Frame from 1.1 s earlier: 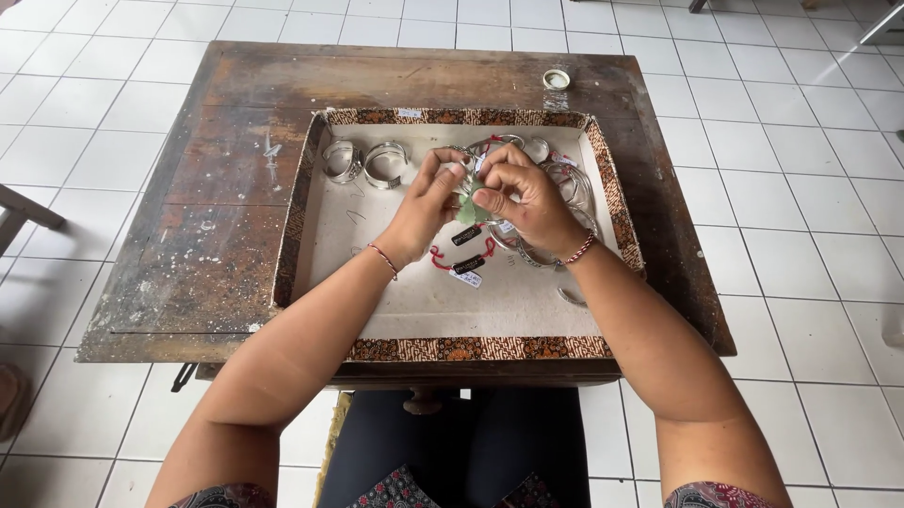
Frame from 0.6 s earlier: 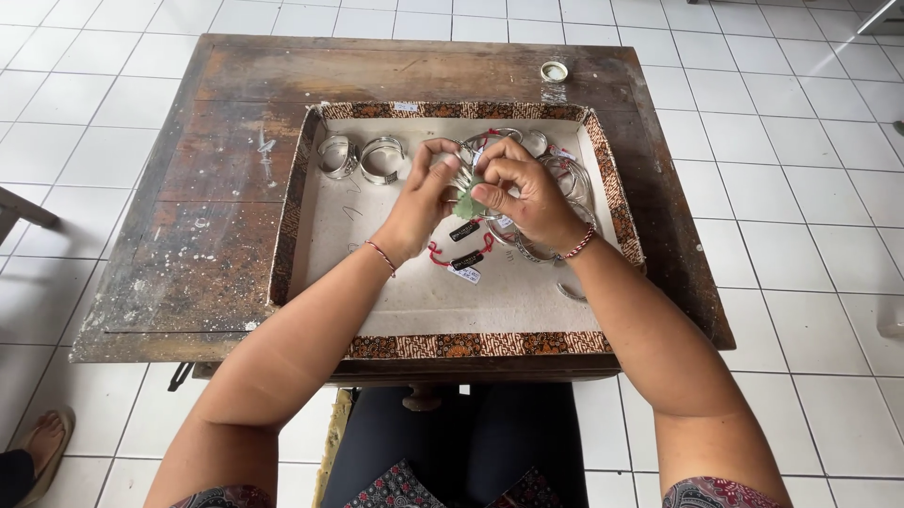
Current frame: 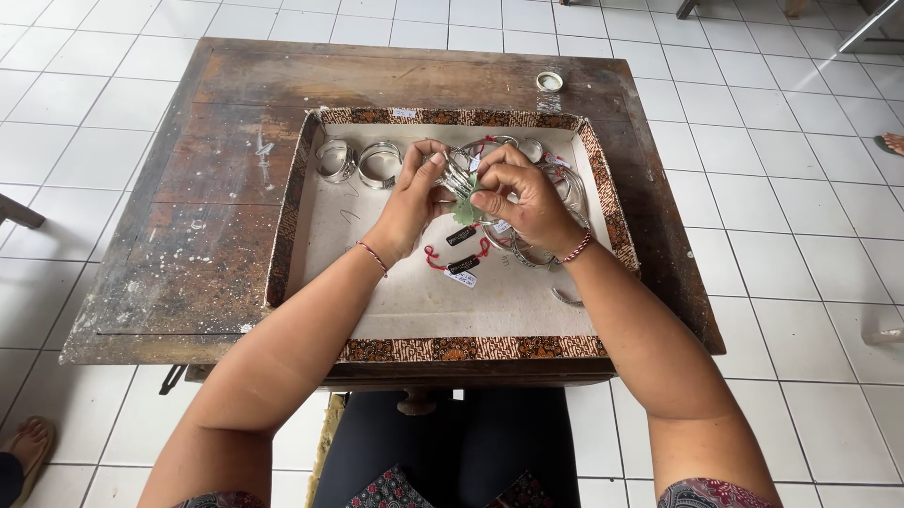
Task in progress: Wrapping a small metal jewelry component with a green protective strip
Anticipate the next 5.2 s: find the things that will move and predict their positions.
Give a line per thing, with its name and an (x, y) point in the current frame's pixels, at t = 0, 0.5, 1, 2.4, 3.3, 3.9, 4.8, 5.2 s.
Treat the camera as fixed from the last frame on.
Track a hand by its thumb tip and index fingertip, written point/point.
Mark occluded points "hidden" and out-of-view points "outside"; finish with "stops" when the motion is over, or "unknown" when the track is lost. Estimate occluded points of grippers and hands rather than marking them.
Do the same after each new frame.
small green cloth strip: (466, 209) (464, 207) (469, 203) (476, 205) (482, 203) (485, 203) (483, 206) (477, 205)
left hand: (438, 157)/(445, 151) (434, 153)/(443, 145) (467, 175)/(459, 157) (455, 175)/(452, 171) (453, 172)/(451, 177) (463, 178)/(468, 172) (457, 179)/(469, 176) (462, 181)/(473, 181)

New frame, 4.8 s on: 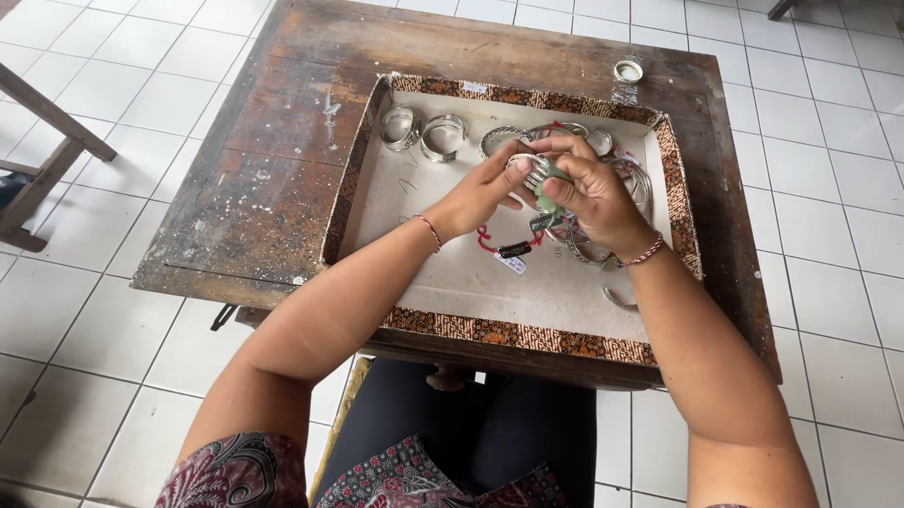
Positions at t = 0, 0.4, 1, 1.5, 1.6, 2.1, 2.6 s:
silver ribbed cuff bracelet: (534, 169) (532, 165) (524, 155) (516, 149) (519, 152) (528, 157) (521, 168)
left hand: (528, 160)/(538, 160) (532, 163)/(540, 165) (539, 167)/(533, 132) (530, 156)/(522, 128) (534, 162)/(525, 133) (515, 133)/(533, 134) (506, 131)/(539, 145)
right hand: (544, 180)/(551, 201) (539, 186)/(551, 202) (543, 178)/(555, 194) (562, 170)/(546, 157) (552, 169)/(545, 165) (550, 167)/(547, 178) (551, 175)/(543, 187)

